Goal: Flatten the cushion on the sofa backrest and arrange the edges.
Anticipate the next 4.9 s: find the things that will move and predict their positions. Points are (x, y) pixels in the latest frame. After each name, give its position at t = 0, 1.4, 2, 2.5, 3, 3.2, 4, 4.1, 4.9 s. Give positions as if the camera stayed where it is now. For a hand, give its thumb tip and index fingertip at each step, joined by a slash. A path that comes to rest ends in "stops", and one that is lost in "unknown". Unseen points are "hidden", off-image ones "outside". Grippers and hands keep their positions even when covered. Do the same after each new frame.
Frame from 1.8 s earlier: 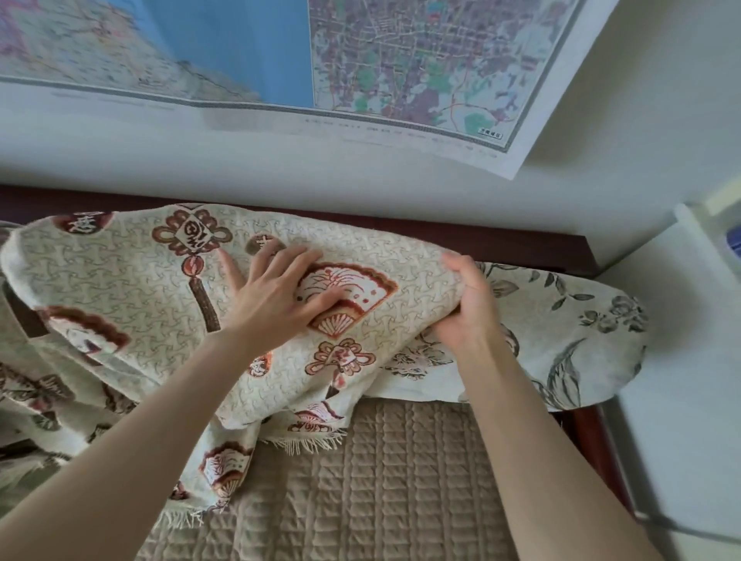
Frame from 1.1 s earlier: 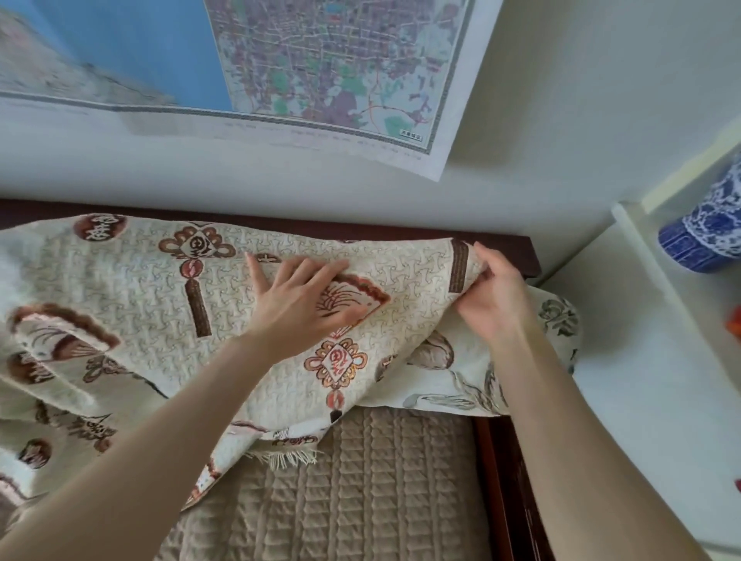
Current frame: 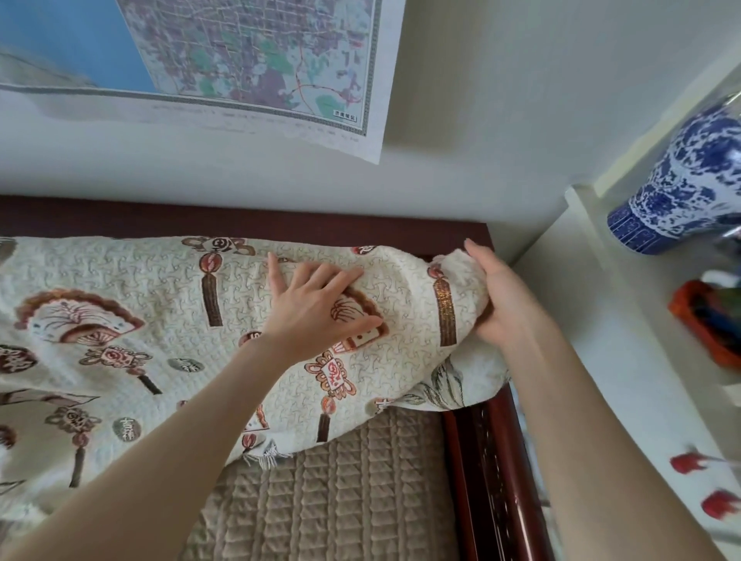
cream fringed sofa cover with red fan pattern: (162, 353) (224, 339) (229, 341) (232, 345) (232, 346) (233, 347) (156, 349) stops
left hand: (382, 316)/(361, 265) (374, 286)/(356, 238) (386, 284)/(373, 237) (397, 303)/(379, 248) (378, 348)/(360, 298) (368, 381)/(348, 325) outside outside outside
right hand: (458, 244)/(439, 261) (471, 362)/(473, 352) (532, 269)/(530, 279) (479, 339)/(482, 338) (496, 398)/(498, 406) (469, 413)/(500, 404) (92, 485)/(130, 457) (14, 496)/(72, 454) outside

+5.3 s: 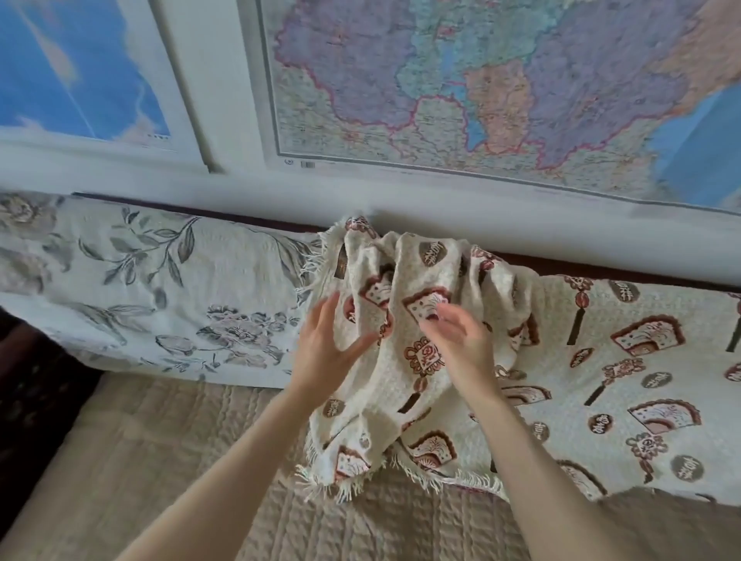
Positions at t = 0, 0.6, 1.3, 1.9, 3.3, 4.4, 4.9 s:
cream fringed sofa cover with red fan pattern: (544, 376) (516, 371) (482, 352) (415, 336) (329, 321) (320, 333) (320, 338)
left hand: (379, 331)/(339, 284) (345, 248)/(317, 240) (268, 230)/(261, 244) (114, 197)/(104, 215) outside outside outside
right hand: (419, 320)/(431, 302) (370, 258)/(391, 232) (307, 250)/(332, 237) (184, 230)/(228, 210) (72, 207)/(113, 185) (49, 242)/(84, 202) (48, 203)/(85, 176)

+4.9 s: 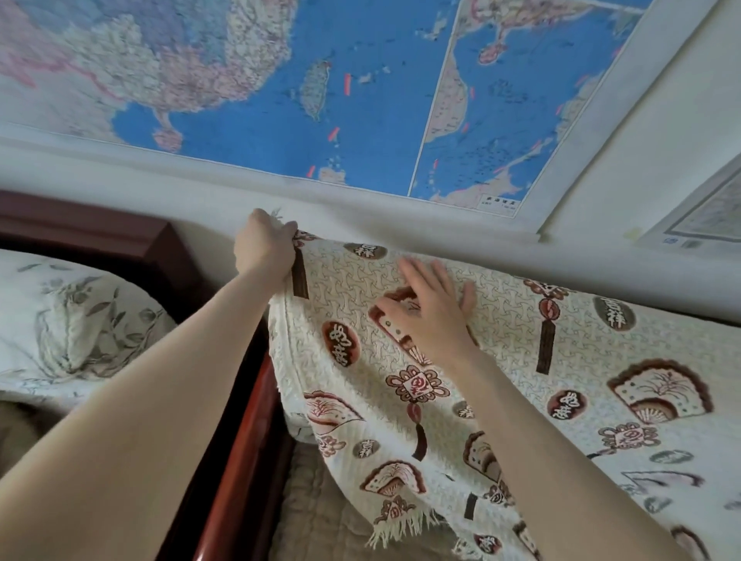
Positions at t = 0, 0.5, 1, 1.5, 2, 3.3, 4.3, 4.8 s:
cream fringed sofa cover with red fan pattern: (556, 416) (560, 438) (560, 427) (554, 410) (573, 448) (478, 389) (415, 404) (403, 402)
left hand: (287, 216)/(272, 226) (278, 315)/(261, 353) (304, 246)/(282, 287) (248, 242)/(249, 254) (311, 344)/(273, 355) (325, 513)/(289, 499) (361, 481)/(353, 449) (341, 454)/(333, 435)
right hand: (376, 293)/(397, 249) (371, 310)/(410, 274) (405, 266)/(402, 268) (372, 253)/(369, 271) (416, 378)/(458, 328) (389, 528)/(399, 478) (396, 492)/(404, 462) (373, 492)/(379, 459)

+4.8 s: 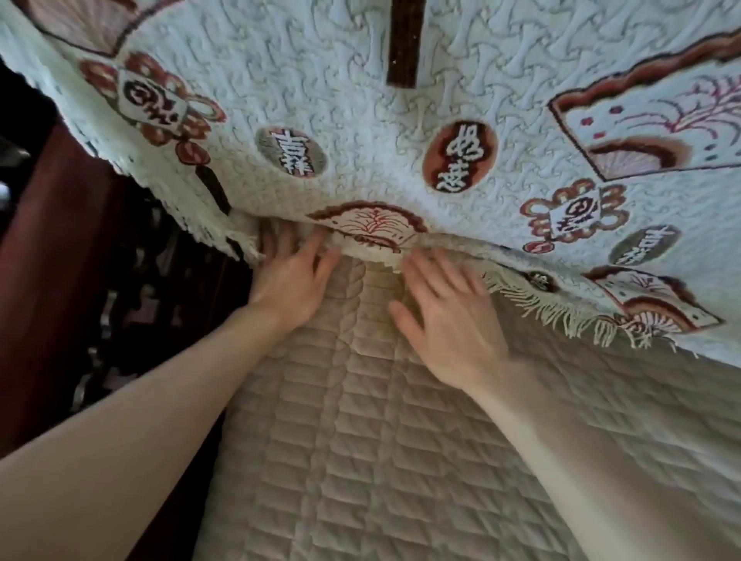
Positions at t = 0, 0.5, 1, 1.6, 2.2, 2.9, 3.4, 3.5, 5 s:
cream fringed sofa cover with red fan pattern: (452, 139) (427, 131) (407, 133) (403, 111) (407, 104) (405, 96) (404, 97) (406, 95) (415, 102)
left hand: (335, 245)/(324, 222) (324, 226)/(312, 217) (292, 232)/(243, 211) (253, 171)/(213, 176) (241, 164)/(222, 170) (268, 122)/(223, 132) (266, 133)/(233, 140) (284, 167)/(234, 160) (300, 153)/(231, 159)
right hand: (390, 293)/(402, 249) (359, 272)/(378, 221) (346, 274)/(362, 220) (333, 260)/(351, 215) stops

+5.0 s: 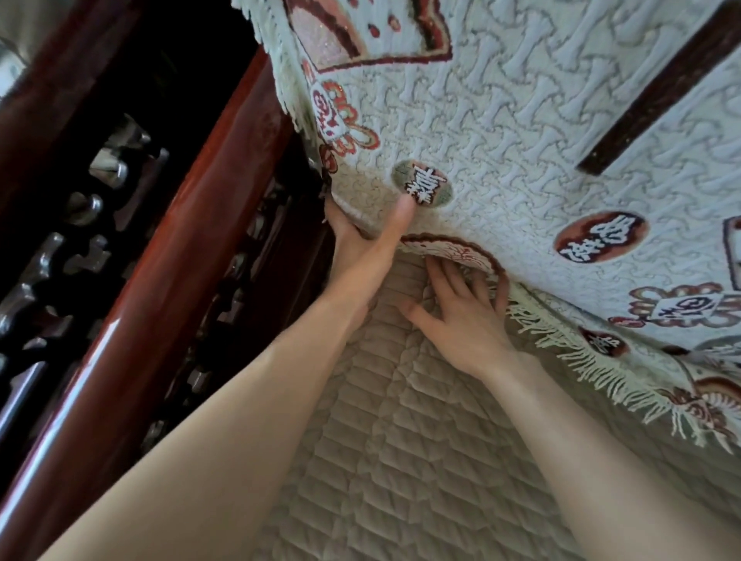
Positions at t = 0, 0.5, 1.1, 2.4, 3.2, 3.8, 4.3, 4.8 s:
cream fringed sofa cover with red fan pattern: (533, 162) (541, 164) (548, 185) (541, 199) (536, 199) (542, 201) (558, 217) (571, 217)
left hand: (412, 193)/(332, 177) (451, 262)/(389, 227) (438, 288)/(416, 262) (440, 293)/(437, 247) (437, 277)/(427, 234) (425, 298)/(407, 253) (482, 327)/(470, 287) (495, 325)/(479, 260)
right hand: (404, 296)/(427, 248) (437, 277)/(453, 250) (479, 322)/(499, 285) (477, 306)/(493, 267) (453, 278)/(457, 253) (479, 332)/(487, 286) (512, 328)/(525, 288) (514, 327)/(525, 287)

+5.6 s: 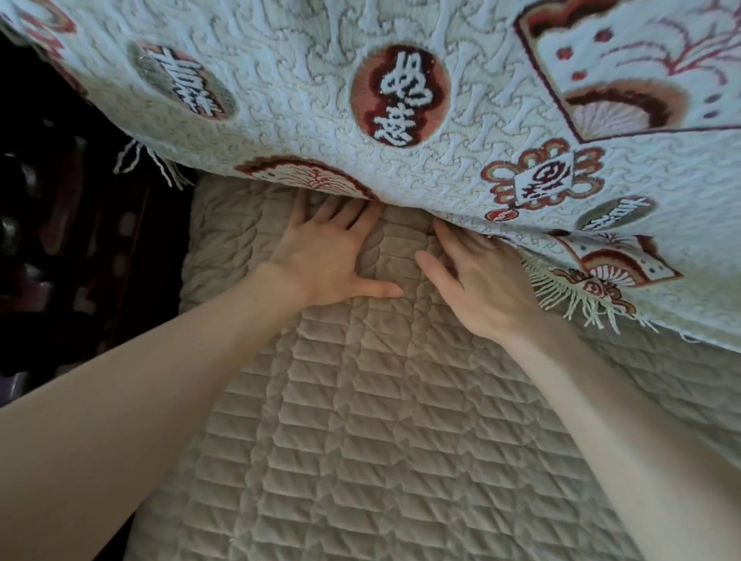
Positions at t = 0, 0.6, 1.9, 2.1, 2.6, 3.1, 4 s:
cream fringed sofa cover with red fan pattern: (446, 116) (477, 123) (608, 136) (607, 138) (614, 137) (625, 134) (622, 143)
left hand: (403, 286)/(382, 188) (417, 306)/(391, 197) (516, 302)/(514, 218) (531, 290)/(519, 197) (528, 295)/(528, 199) (523, 302)/(499, 203) (508, 305)/(463, 205)
right hand: (416, 251)/(436, 212) (444, 295)/(458, 235) (567, 284)/(573, 237) (566, 251)/(568, 213) (581, 266)/(567, 217) (574, 274)/(559, 232) (539, 286)/(536, 222)

